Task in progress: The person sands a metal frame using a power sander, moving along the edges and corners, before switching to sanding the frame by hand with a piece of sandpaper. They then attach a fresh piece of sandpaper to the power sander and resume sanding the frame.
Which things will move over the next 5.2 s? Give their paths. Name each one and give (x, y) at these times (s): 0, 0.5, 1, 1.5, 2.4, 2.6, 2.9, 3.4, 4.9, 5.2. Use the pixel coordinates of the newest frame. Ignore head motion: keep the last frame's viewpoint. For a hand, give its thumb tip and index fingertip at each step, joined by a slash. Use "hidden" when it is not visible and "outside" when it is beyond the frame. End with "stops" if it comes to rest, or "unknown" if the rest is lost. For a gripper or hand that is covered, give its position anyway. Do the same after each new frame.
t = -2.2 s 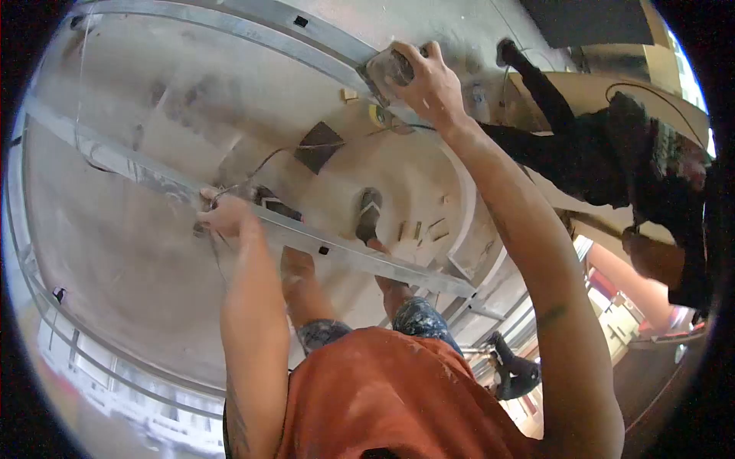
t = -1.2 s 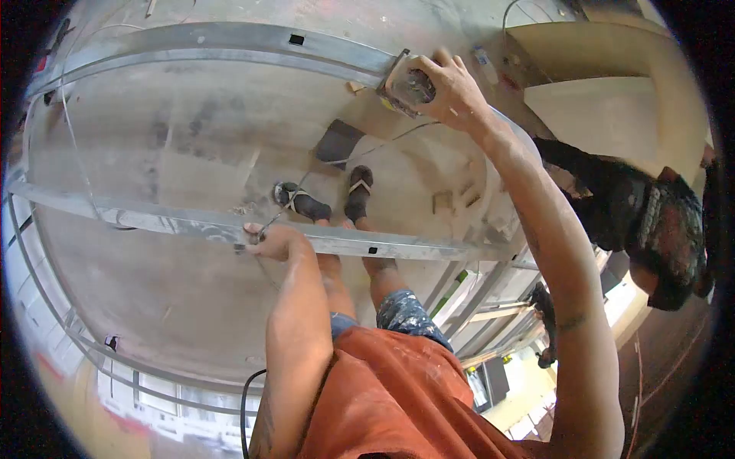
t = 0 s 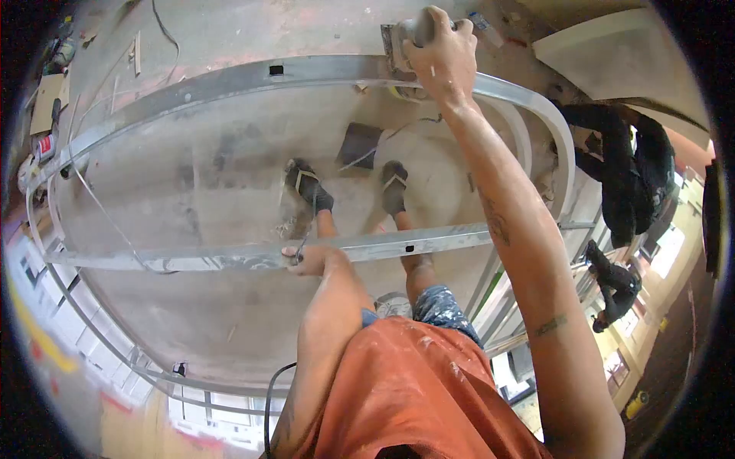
corded palm sander: (411, 41) (403, 45) (388, 49) (401, 74) (393, 91) (382, 93) (377, 95) (381, 86) (440, 88) (429, 69)
right hand: (404, 35)/(430, 9) (397, 37)/(417, 10) (384, 44)/(398, 11) (407, 72)/(413, 41) (404, 100)/(390, 73) (396, 107)/(377, 81) (390, 104)/(372, 79) (399, 96)/(378, 70) (448, 100)/(445, 65) (438, 71)/(444, 41)

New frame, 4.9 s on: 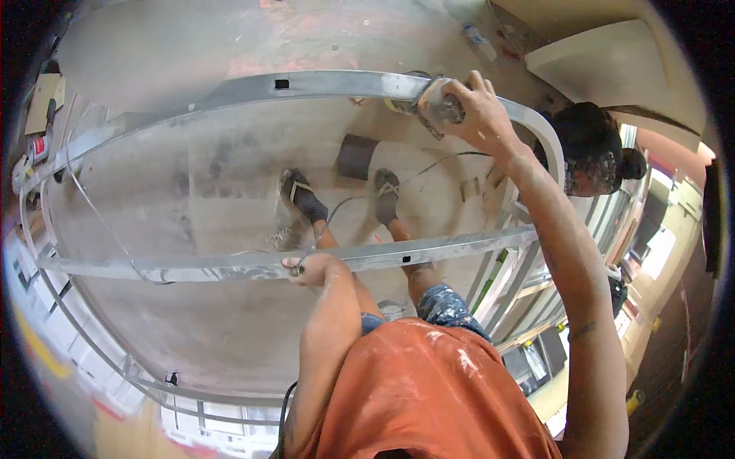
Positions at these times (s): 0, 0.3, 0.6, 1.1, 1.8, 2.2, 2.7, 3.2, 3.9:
corded palm sander: (440, 107) (430, 89) (423, 79) (421, 65) (403, 59) (424, 75) (340, 76) (401, 87) (406, 92)
right hand: (447, 118)/(444, 86) (438, 91)/(445, 62) (430, 74)/(436, 49) (422, 60)/(432, 33) (408, 56)/(416, 35) (426, 69)/(435, 46) (340, 80)/(333, 53) (404, 80)/(409, 58) (407, 89)/(419, 70)

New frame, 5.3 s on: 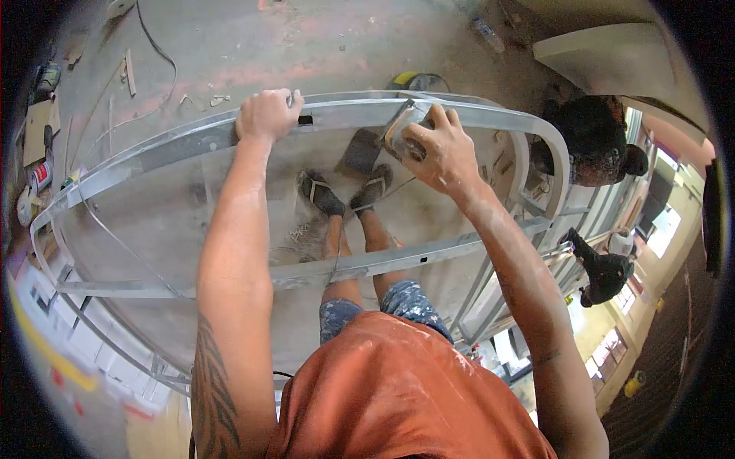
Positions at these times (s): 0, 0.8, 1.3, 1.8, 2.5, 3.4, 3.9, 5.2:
corded palm sander: (408, 132) (398, 135) (405, 118) (456, 125) (513, 118) (432, 138) (250, 225) (260, 179)
left hand: (298, 90)/(285, 100) (296, 89)/(285, 99) (299, 89)/(288, 99) (291, 88)/(281, 97) (416, 140)/(416, 101) (309, 270)/(305, 264) (321, 265)/(319, 256) (215, 259)/(216, 260)
right hand: (410, 154)/(407, 134) (400, 150)/(403, 128) (391, 129)/(400, 109) (395, 112)/(401, 94) (521, 97)/(535, 92) (431, 109)/(454, 83) (265, 187)/(260, 152) (270, 181)/(270, 163)

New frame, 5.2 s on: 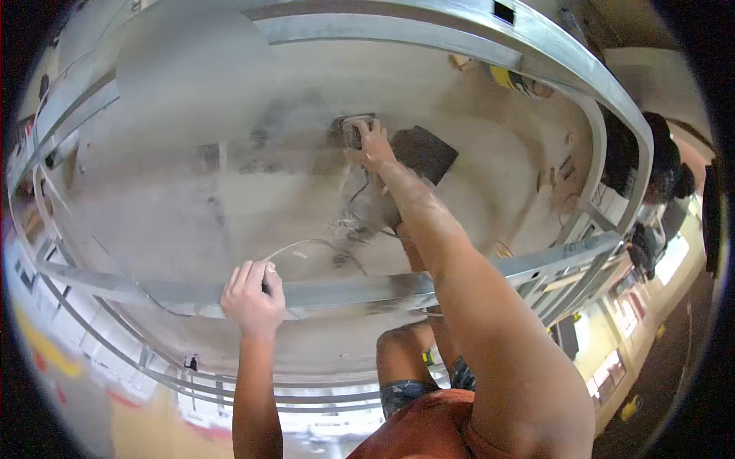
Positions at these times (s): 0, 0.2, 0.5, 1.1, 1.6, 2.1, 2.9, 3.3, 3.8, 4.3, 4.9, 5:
corded palm sander: (357, 132) (364, 130) (405, 132) stops
dark square sandpaper sheet: (425, 155) (425, 155) (442, 151) (488, 172) outside hidden hidden hidden hidden hidden hidden hidden
left hand: (268, 265)/(270, 266) (270, 266)/(271, 267) (272, 267)/(274, 267) (280, 275)/(275, 272) (94, 367)/(97, 368) unknown
right hand: (352, 143)/(357, 117) (368, 131)/(371, 115) (411, 128)/(413, 122) (517, 175)/(529, 161) outside unknown

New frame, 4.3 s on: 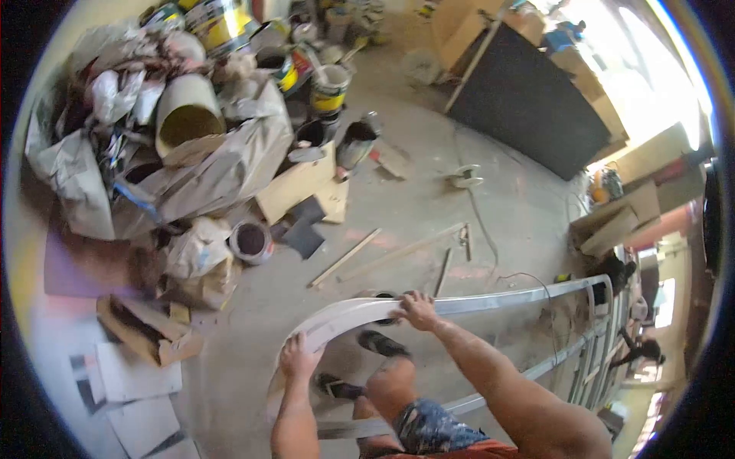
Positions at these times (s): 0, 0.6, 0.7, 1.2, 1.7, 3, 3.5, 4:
yellow-backed sandpaper piece: (309, 210) (309, 210) (308, 211) (304, 210) (325, 199) outside outside (585, 410)
left hand: (322, 341)/(303, 330) (318, 349)/(304, 331) (317, 351)/(304, 333) (322, 355)/(306, 336) (320, 348)/(304, 330) outside (521, 445)/(511, 446) (582, 408)/(576, 407)
right hand: (393, 310)/(397, 294) (325, 216)/(323, 211) (307, 200)/(307, 194) (305, 196)/(304, 192) (336, 198)/(346, 188) outside outside (583, 419)/(584, 414)

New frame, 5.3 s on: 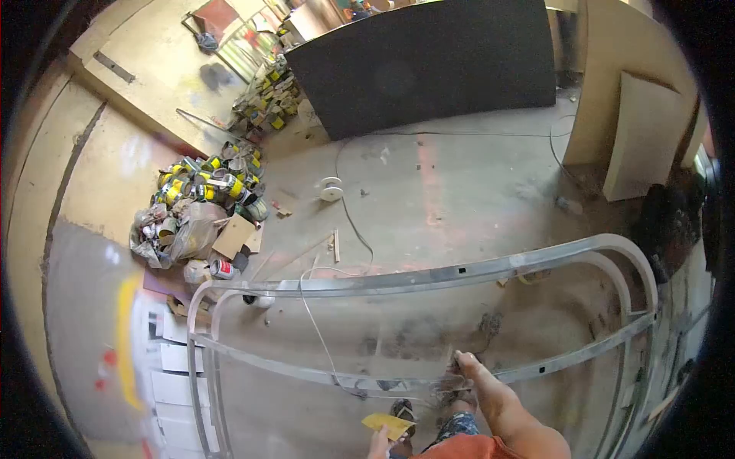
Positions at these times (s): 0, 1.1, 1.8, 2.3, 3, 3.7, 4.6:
corded palm sander: (490, 325) (418, 334) (459, 304) (472, 316) (448, 366) (458, 363) (407, 441)
yellow-backed sandpaper piece: (388, 426) hidden (420, 410) (416, 450) (360, 372) (382, 384) outside
left hand: (385, 422)/(394, 421) (392, 368)/(394, 366) (401, 403)/(403, 412) (398, 446)/outside (368, 370)/(392, 379) (379, 388)/(401, 388) outside/(329, 458)
right hand: (451, 355)/(447, 359) outside (495, 391)/(481, 379) (433, 374)/(417, 369) (359, 457)/(364, 450) (410, 442)/(408, 418) outside

